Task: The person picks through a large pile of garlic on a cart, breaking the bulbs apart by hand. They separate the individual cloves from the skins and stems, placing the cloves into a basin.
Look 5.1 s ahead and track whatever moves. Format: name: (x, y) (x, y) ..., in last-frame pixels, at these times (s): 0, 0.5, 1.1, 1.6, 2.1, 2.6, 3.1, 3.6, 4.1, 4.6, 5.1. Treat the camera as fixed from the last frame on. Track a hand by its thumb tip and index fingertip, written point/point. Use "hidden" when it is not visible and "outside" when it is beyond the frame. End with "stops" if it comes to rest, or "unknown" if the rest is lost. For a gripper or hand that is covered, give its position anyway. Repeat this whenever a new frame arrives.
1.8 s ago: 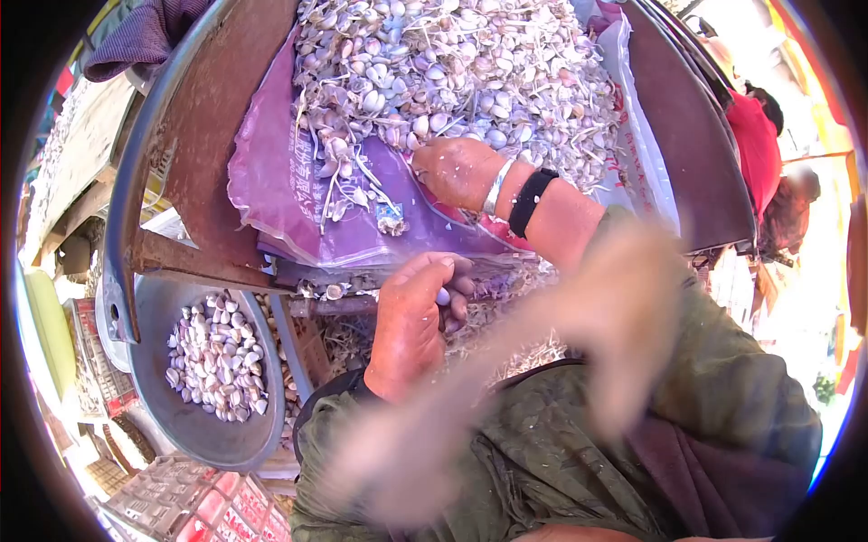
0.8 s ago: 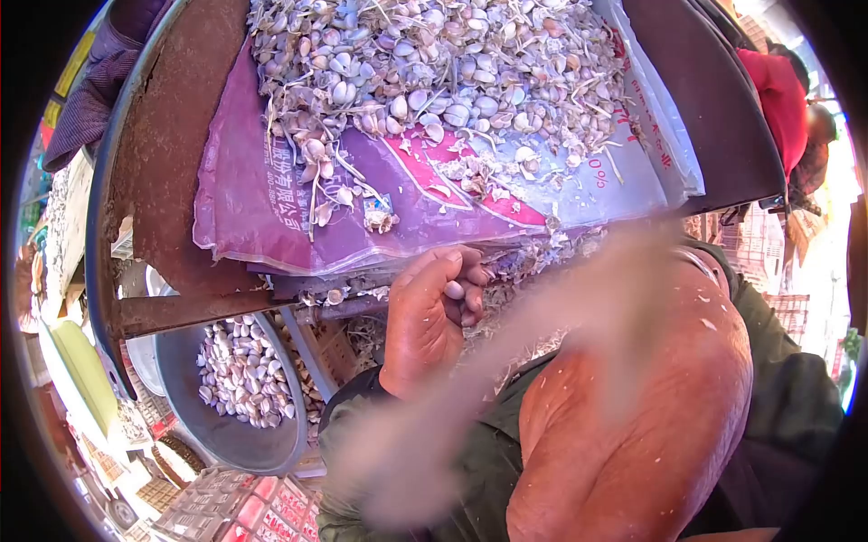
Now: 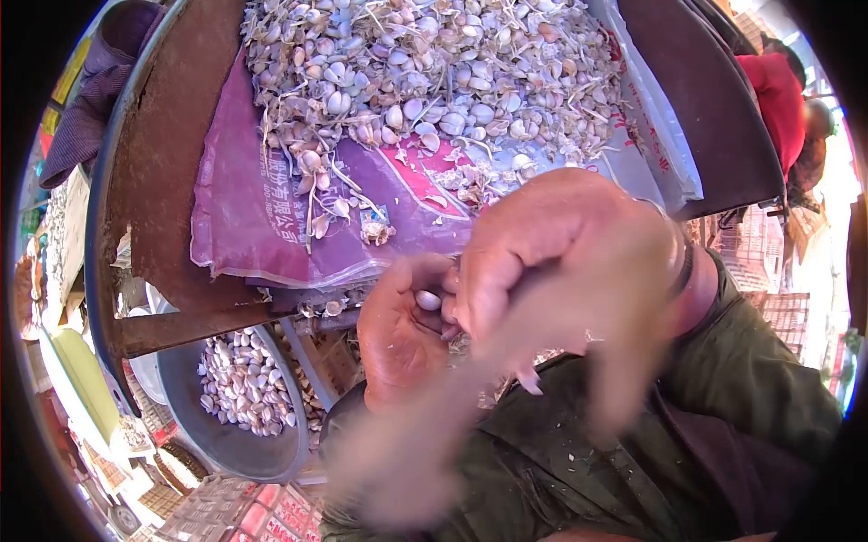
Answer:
pale garlic clove: (426, 130) (426, 130) (421, 231) hidden hidden hidden hidden hidden hidden hidden hidden
garlic bulb piece: hidden hidden hidden (413, 116) (413, 116) (389, 119) (406, 155) (449, 252) (546, 492) hidden hidden
left hand: (403, 265)/(448, 260) (414, 273)/(440, 267) (435, 280)/(452, 266) (434, 275)/(454, 264) (434, 274)/(457, 261) (415, 271)/(447, 279) (414, 270)/(441, 275) (429, 249)/(445, 245) (535, 501)/(578, 451) outside unknown
right hand: (460, 317)/(455, 288) (454, 150)/(445, 142) (440, 231)/(439, 220) (566, 521)/(541, 505) (547, 482)/(521, 468) (404, 130)/(402, 128) (429, 160)/(423, 153) (459, 250)/(448, 241) (423, 157)/(414, 151) (444, 173)/(440, 166) (447, 186)/(440, 178)

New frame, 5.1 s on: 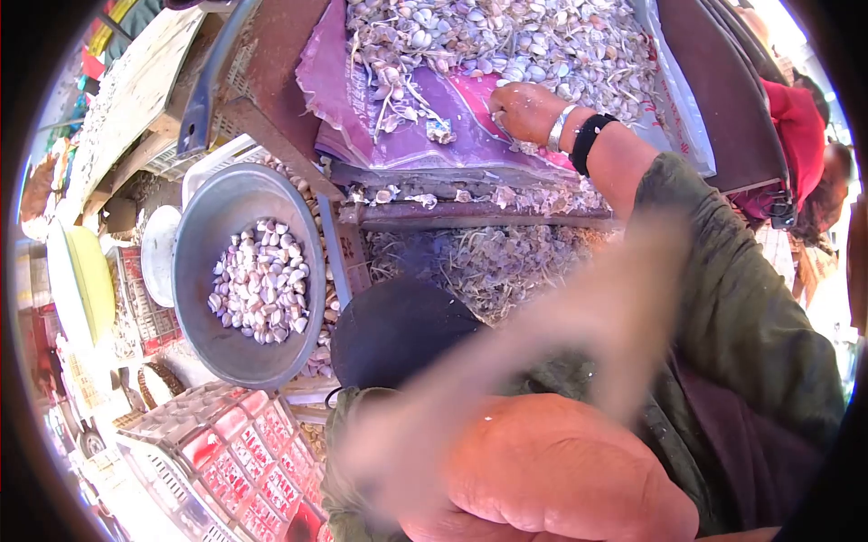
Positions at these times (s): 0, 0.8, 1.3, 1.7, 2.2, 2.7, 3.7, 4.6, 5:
white garlic clove: (498, 118) (498, 202) (653, 234) hidden hidden hidden hidden hidden hidden
unpeeled garlic clove cluster: hidden hidden hidden hidden hidden (521, 118) hidden (519, 157) (513, 167)
left hand: outside (496, 234)/(472, 204) (652, 236)/(652, 216) (740, 418)/(819, 347) (694, 319)/(736, 274) (508, 142)/(510, 134) (496, 144)/(515, 153) (498, 142)/(518, 155) (503, 155)/(517, 164)
right hand: (503, 116)/(497, 110) (517, 186)/(508, 192) (566, 97)/(562, 105) (543, 79)/(540, 77) (537, 87)/(531, 80) (534, 110)/(523, 123) (800, 347)/(781, 333) (534, 175)/(516, 147) (543, 188)/(535, 173)

